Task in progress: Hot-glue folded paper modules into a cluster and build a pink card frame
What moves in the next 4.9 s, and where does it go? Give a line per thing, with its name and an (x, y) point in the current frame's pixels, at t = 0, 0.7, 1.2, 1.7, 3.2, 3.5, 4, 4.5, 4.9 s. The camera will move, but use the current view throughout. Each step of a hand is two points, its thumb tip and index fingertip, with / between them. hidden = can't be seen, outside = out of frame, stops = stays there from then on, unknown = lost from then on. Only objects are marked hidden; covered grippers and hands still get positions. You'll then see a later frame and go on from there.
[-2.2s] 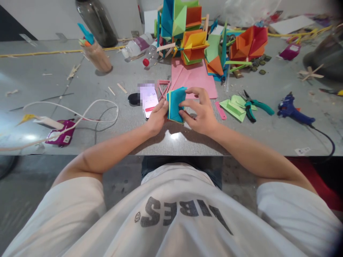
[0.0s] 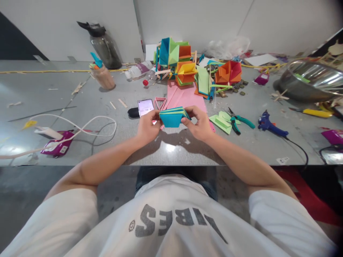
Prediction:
stack of blue and green folded paper modules: (173, 117) (174, 118) (174, 128) (170, 128) (163, 118) (161, 115) (160, 112) (174, 123) (173, 124)
light green folded paper module: (220, 124) (220, 124) (220, 124) (221, 124) (177, 119) (174, 113) (172, 115) (182, 135) (178, 138)
left hand: (161, 123)/(164, 117) (162, 121)/(163, 120) (176, 136)/(173, 128) (171, 128)/(174, 126) (158, 108)/(169, 113) (159, 110)/(166, 114) (157, 104)/(164, 109) (168, 117)/(179, 118) (169, 118)/(178, 122)
right hand: (178, 119)/(183, 116) (184, 117)/(189, 120) (175, 127)/(179, 126) (218, 123)/(223, 115) (186, 112)/(183, 107) (172, 126)/(184, 132) (186, 114)/(184, 108) (174, 125)/(179, 121) (178, 120)/(186, 113)

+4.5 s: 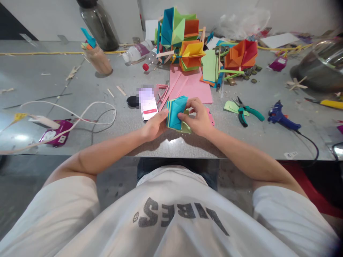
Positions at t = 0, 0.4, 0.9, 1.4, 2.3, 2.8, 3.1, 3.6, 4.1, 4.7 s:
stack of blue and green folded paper modules: (177, 114) (176, 114) (175, 113) (172, 111) (171, 108) (172, 111) stops
light green folded paper module: (185, 126) (182, 130) (182, 124) (181, 121) (178, 123) (180, 126) stops
blue hot glue gun: (281, 117) (281, 117) (281, 117) (276, 115) (191, 108) (197, 112) (199, 109) (202, 108) (200, 114) (204, 110)
left hand: (172, 106)/(182, 108) (172, 107)/(182, 112) (170, 105)/(180, 109) (165, 104)/(176, 106) (165, 100)/(176, 105) (167, 104)/(178, 110) (168, 105)/(179, 109) (166, 102)/(177, 105) stops
right hand: (177, 115)/(183, 112) (181, 111)/(191, 102) (281, 109)/(283, 106) (268, 115)/(280, 119) (203, 116)/(193, 113) (200, 120)/(197, 119) (201, 116)/(200, 116) (201, 119)/(198, 116) (200, 124)/(201, 124) (202, 121)/(200, 119)

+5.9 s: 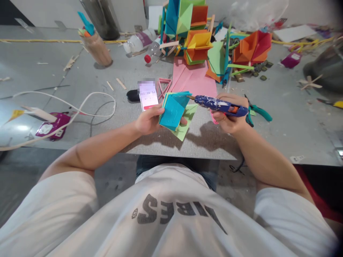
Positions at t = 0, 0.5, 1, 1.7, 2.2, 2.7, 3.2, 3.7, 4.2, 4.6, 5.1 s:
stack of blue and green folded paper modules: (174, 110) (172, 107) (173, 109) (172, 106) (174, 105) (171, 103) (170, 104) (174, 111) (172, 111) (174, 111) (173, 107)
light green folded paper module: (185, 124) (184, 122) (184, 123) (185, 120) (187, 113) (185, 110) (184, 112) (186, 121) (186, 123) (187, 123) (187, 117)
blue hot glue gun: (220, 106) (205, 119) (204, 116) (204, 119) (199, 123) (203, 121) (209, 116) (222, 97) (284, 85) (283, 118) (289, 123)
left hand: (165, 106)/(183, 105) (158, 99)/(171, 97) (159, 100)/(173, 100) (160, 99)/(175, 98) (164, 101)/(179, 102) (161, 96)/(176, 98) (159, 97)/(173, 93) (163, 101)/(180, 101) (161, 101)/(179, 103) (162, 103)/(181, 106) (160, 100)/(179, 100)
right hand: (211, 118)/(214, 116) (201, 132)/(202, 124) (199, 127)/(208, 125) (199, 133)/(198, 123) (194, 134)/(205, 128) (196, 135)/(212, 126) (203, 129)/(205, 122) (209, 113)/(213, 95) (274, 97)/(283, 89) (287, 131)/(294, 116) (181, 113)/(188, 91)

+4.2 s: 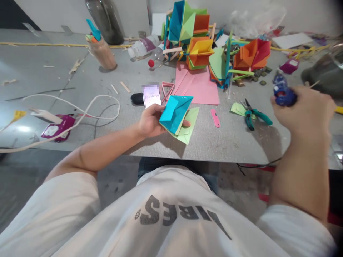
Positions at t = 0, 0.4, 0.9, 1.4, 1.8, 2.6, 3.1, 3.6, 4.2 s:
stack of blue and green folded paper modules: (175, 114) (177, 114) (176, 110) (170, 106) (170, 107) (169, 97) (173, 104) (174, 105) (175, 109)
light green folded paper module: (188, 126) (189, 126) (189, 120) (188, 111) (192, 117) (195, 103) (195, 107) (191, 110) (187, 111)
blue hot glue gun: (282, 90) (282, 122) (288, 127) stops
left hand: (164, 105)/(182, 106) (166, 106)/(184, 110) (164, 104)/(182, 104) (161, 99)/(177, 97) (160, 99)/(177, 101) (171, 102)/(163, 91) (180, 118)/(170, 97) (178, 126)/(174, 98) (179, 131)/(178, 102)
right hand: (273, 101)/(282, 94) (286, 135)/(292, 120) (184, 116)/(191, 95) (185, 111)/(195, 108) (192, 106)/(187, 112) (195, 108)/(203, 107) (191, 116)/(202, 110) (186, 122)/(196, 113) (185, 123)/(191, 115)

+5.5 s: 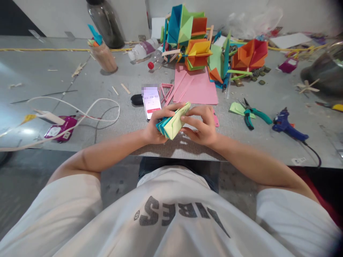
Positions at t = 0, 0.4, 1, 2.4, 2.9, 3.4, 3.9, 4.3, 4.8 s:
stack of blue and green folded paper modules: (168, 124) (164, 114) (171, 107) (183, 116) (185, 114) (183, 107) (182, 106) (185, 109) (186, 110)
light green folded paper module: (176, 122) (174, 112) (175, 102) (182, 122) (182, 121) (181, 112) (182, 113) (184, 116) hidden
left hand: (175, 143)/(169, 118) (177, 133)/(165, 104) (173, 116)/(174, 103) (183, 125)/(180, 116) (177, 125)/(180, 113) (171, 114)/(172, 107) (175, 110)/(169, 109) (176, 113)/(168, 114) (181, 113)/(173, 100)
right hand: (179, 132)/(178, 120) (184, 114)/(182, 106) (181, 127)/(175, 116) (178, 120)/(180, 114) (180, 117)/(184, 110) (186, 113)/(191, 107) (191, 113)/(194, 111) (193, 114)/(197, 114) (192, 121)/(199, 117)

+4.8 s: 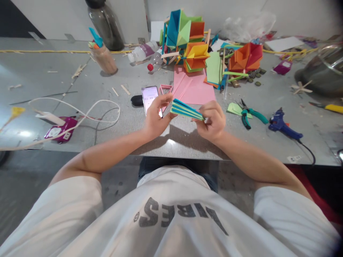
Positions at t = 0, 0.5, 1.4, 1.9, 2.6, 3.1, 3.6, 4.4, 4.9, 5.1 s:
stack of blue and green folded paper modules: (186, 110) (174, 112) (172, 114) (172, 113) (164, 107) (169, 112) (171, 111) (170, 104) (173, 108) (173, 110)
light green folded paper module: (235, 109) (235, 109) (233, 112) (227, 106) (180, 116) (179, 123) (181, 124) (179, 122) (182, 125) (182, 127)
blue hot glue gun: (282, 125) (282, 125) (282, 125) (282, 125) (282, 125) (282, 125) (277, 102) (195, 116) (204, 120) (202, 121)
left hand: (181, 113)/(173, 100) (177, 111)/(181, 110) (168, 101)/(180, 107) (173, 111)/(179, 108) (163, 106)/(174, 104) (175, 107)/(174, 110) (170, 105)/(178, 105) (169, 98)/(175, 98) (170, 99)/(177, 100) (172, 102)/(178, 102)
right hand: (191, 121)/(198, 117) (175, 137)/(178, 126) (232, 114)/(231, 107) (224, 104)/(231, 100) (184, 129)/(184, 128) (276, 112)/(281, 106) (263, 111)/(269, 107) (202, 125)/(194, 120) (203, 127)/(200, 128) (201, 128)/(200, 128)

